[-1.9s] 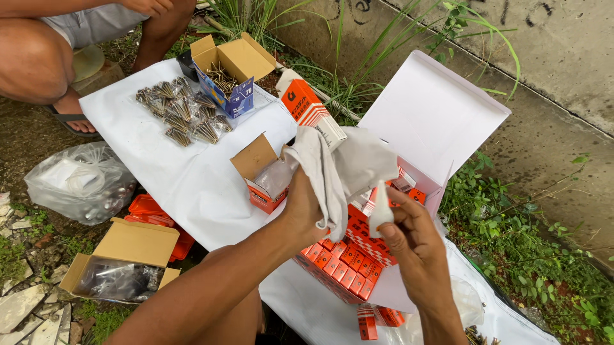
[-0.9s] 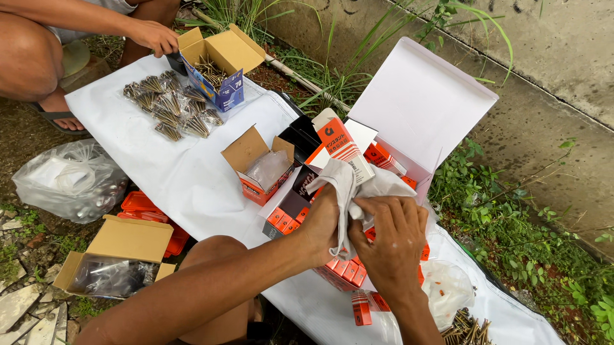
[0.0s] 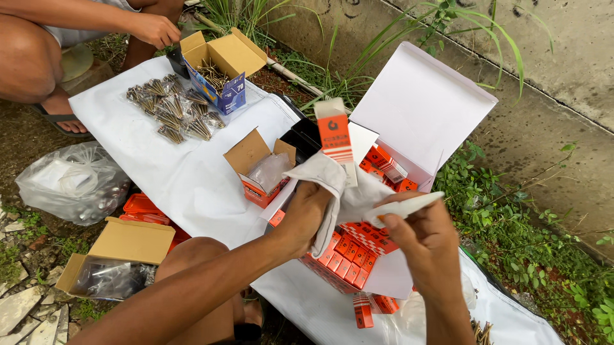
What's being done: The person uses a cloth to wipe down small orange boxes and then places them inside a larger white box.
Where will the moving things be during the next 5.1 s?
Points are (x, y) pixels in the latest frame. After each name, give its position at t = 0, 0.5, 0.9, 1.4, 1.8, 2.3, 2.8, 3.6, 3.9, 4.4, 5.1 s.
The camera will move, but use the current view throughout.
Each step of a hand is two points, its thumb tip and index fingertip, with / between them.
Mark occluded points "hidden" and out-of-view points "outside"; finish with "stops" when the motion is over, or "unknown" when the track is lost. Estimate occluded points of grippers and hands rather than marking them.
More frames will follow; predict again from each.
white cloth: (334, 190) (365, 259) (365, 262) (357, 266) (356, 260) (362, 261) (366, 241) (368, 244) (358, 232) (357, 236) (358, 240)
small orange glue box: (335, 137) (403, 213) (409, 230) (406, 228) (405, 231) (392, 232) (391, 221) (398, 229) (388, 208) (388, 215) (385, 224)
white glue bottle: (401, 208) (475, 200) (473, 213) (457, 208) (460, 212) (407, 203) (417, 197) (409, 203) hidden hidden hidden
left hand: (337, 189)/(337, 202) (376, 252)/(394, 236) (382, 261)/(399, 244) (373, 256)/(391, 239) (375, 256)/(393, 240) (367, 264)/(377, 254) (373, 252)/(388, 229) (381, 258)/(394, 242) (372, 242)/(374, 200) (372, 246)/(376, 213) (370, 244)/(367, 250)
right hand: (387, 224)/(393, 208) (472, 203)/(481, 203) (462, 223)/(486, 210) (443, 217)/(470, 205) (438, 221)/(467, 204) (396, 219)/(434, 195) (408, 216)/(434, 184) (412, 214)/(424, 198) (400, 220)/(401, 207) (386, 226)/(388, 198) (379, 234)/(383, 211)

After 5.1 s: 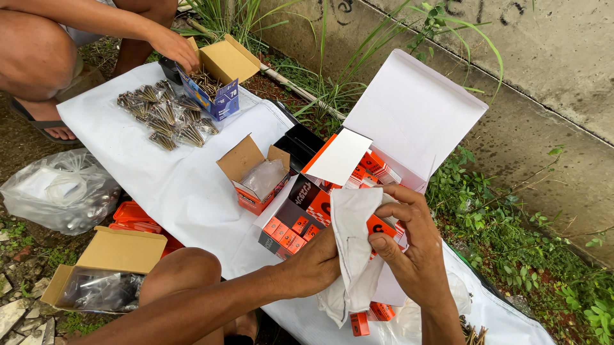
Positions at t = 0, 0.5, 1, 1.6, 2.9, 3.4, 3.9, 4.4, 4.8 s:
white cloth: (353, 247) (352, 238) (348, 236) (339, 239) (332, 229) (344, 238) (368, 236) (358, 227) (337, 230)
small orange glue box: (380, 230) (376, 219) (372, 222) (375, 227) (361, 221) (378, 218) (399, 208) (386, 202) (365, 207)
left hand: (364, 251)/(362, 257) (362, 243)/(362, 228) (365, 230)/(376, 211) (354, 228)/(359, 228) (350, 207)/(367, 203) (363, 227)/(377, 200) (372, 245)/(380, 244) (379, 231)/(391, 204) (363, 208)/(375, 192)
right hand: (374, 240)/(377, 218) (391, 230)/(384, 216) (398, 225)/(388, 218) (401, 219)/(403, 210) (372, 235)/(383, 218) (388, 227)/(392, 209) (406, 218)/(409, 201) (388, 218)/(386, 197) (367, 227)/(374, 198)

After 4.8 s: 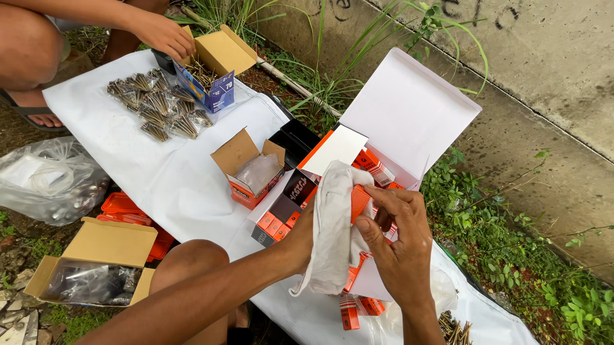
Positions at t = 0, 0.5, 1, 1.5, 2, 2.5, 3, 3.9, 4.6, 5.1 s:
white cloth: (332, 225) (333, 232) (354, 225) (332, 198) (282, 180) (308, 201) (326, 194) (261, 213) (259, 235) (258, 236)
small orange glue box: (361, 203) (362, 212) (385, 204) (363, 205) (314, 194) (338, 184) (347, 199) hidden hidden hidden
left hand: (359, 205)/(370, 190) (353, 206)/(358, 200) (358, 235)/(360, 241) (347, 199)/(362, 192) (293, 173)/(303, 182) (318, 189)/(332, 190) (338, 184)/(361, 171) (267, 191)/(273, 201) (280, 215)/(279, 214) (288, 217)/(295, 213)
right hand: (362, 224)/(370, 195) (358, 225)/(366, 206) (391, 219)/(396, 199) (367, 219)/(381, 199) (327, 205)/(335, 183) (337, 195)/(352, 180) (343, 212)/(369, 202) (303, 221)/(291, 221) (310, 233)/(300, 219) (317, 238)/(305, 219)

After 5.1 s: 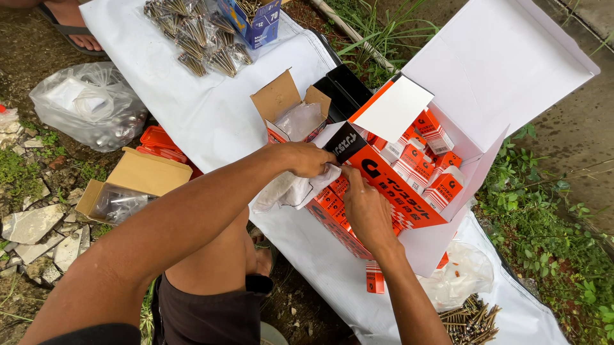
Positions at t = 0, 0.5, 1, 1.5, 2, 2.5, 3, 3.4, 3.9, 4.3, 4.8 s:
white cloth: (293, 189) (305, 191) (306, 191) (310, 183) (322, 175) (424, 186) (379, 204) (384, 215) (363, 123) (368, 135) (458, 178)
white glue bottle: hidden hidden hidden hidden hidden hidden hidden hidden hidden (513, 276) (493, 143)
left hand: (327, 174)/(333, 169) (333, 177)/(336, 176) (330, 178)/(331, 178) (327, 164)/(334, 171) (342, 150)/(347, 159) (421, 185)/(449, 169) (371, 203)/(386, 206) (383, 206)/(395, 207) (366, 79)/(383, 79) (363, 118)/(378, 92) (468, 149)/(494, 133)
right hand: (357, 200)/(346, 179) (348, 203)/(346, 190) (353, 203)/(349, 184) (509, 242)/(490, 233) (447, 294)/(438, 273) (443, 298)/(438, 282) (448, 299)/(444, 283) (452, 302)/(442, 290) (456, 299)/(438, 289) (512, 287)/(510, 274) (487, 157)/(510, 143)

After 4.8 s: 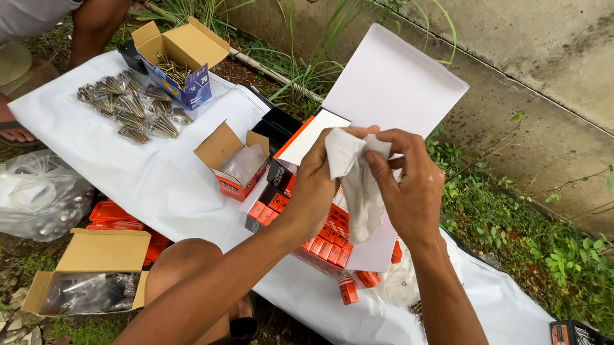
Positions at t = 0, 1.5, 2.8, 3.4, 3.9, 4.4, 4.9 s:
white cloth: (355, 177) (331, 185) (306, 195) (303, 177) (303, 177) (292, 175) (278, 166)
white glue bottle: (377, 147) (375, 163) (319, 186) (333, 184) (314, 208) (305, 225) (296, 243)
left hand: (355, 155)/(367, 139) (324, 138)/(328, 157) (319, 166)/(340, 163) (316, 156)/(319, 127) (318, 166)/(321, 141) (304, 160)/(317, 151) (278, 135)/(312, 132)
right hand: (377, 157)/(387, 144) (379, 184)/(402, 187) (323, 200)/(328, 193) (336, 192)/(345, 187) (320, 207)/(323, 202) (309, 217)/(307, 204) (299, 243)/(301, 229)

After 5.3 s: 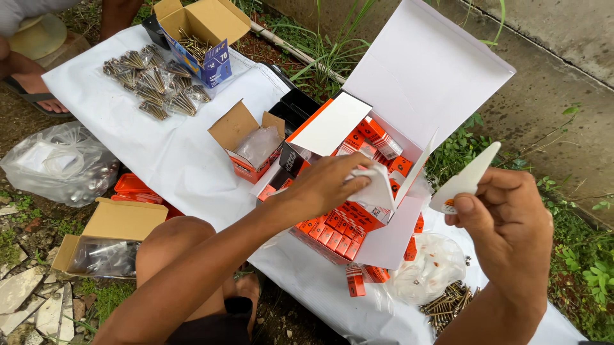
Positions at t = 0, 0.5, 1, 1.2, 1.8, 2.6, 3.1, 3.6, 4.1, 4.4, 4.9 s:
white cloth: (374, 187) (385, 189) (380, 196) (382, 197) (373, 177) (352, 196) (339, 183) (344, 181) (350, 179) (352, 178) (358, 174)
white glue bottle: (462, 182) (466, 189) (451, 184) (436, 184) (423, 155) (411, 169) (393, 158) (403, 157) (399, 158) (397, 158) (388, 159)
small orange glue box: hidden hidden hidden hidden (388, 154) (370, 170) (346, 178) (357, 169) (364, 165) (366, 160) (370, 156)
left hand: (364, 185)/(369, 175) (385, 201)/(397, 175) (387, 202)/(394, 184) (387, 207)/(399, 187) (377, 181)/(384, 161) (353, 199)/(372, 162) (338, 195)/(348, 162) (329, 187)/(353, 162) (342, 190)/(362, 157) (347, 190)/(362, 156) (348, 185)/(361, 156)
right hand: (460, 204)/(473, 190) (466, 210)/(481, 197) (450, 205)/(462, 195) (437, 205)/(447, 195) (429, 173)/(464, 139) (391, 170)/(407, 173) (380, 166)/(397, 161) (385, 169)/(395, 158) (390, 179)/(434, 157) (388, 176)/(430, 151) (382, 177)/(400, 155)

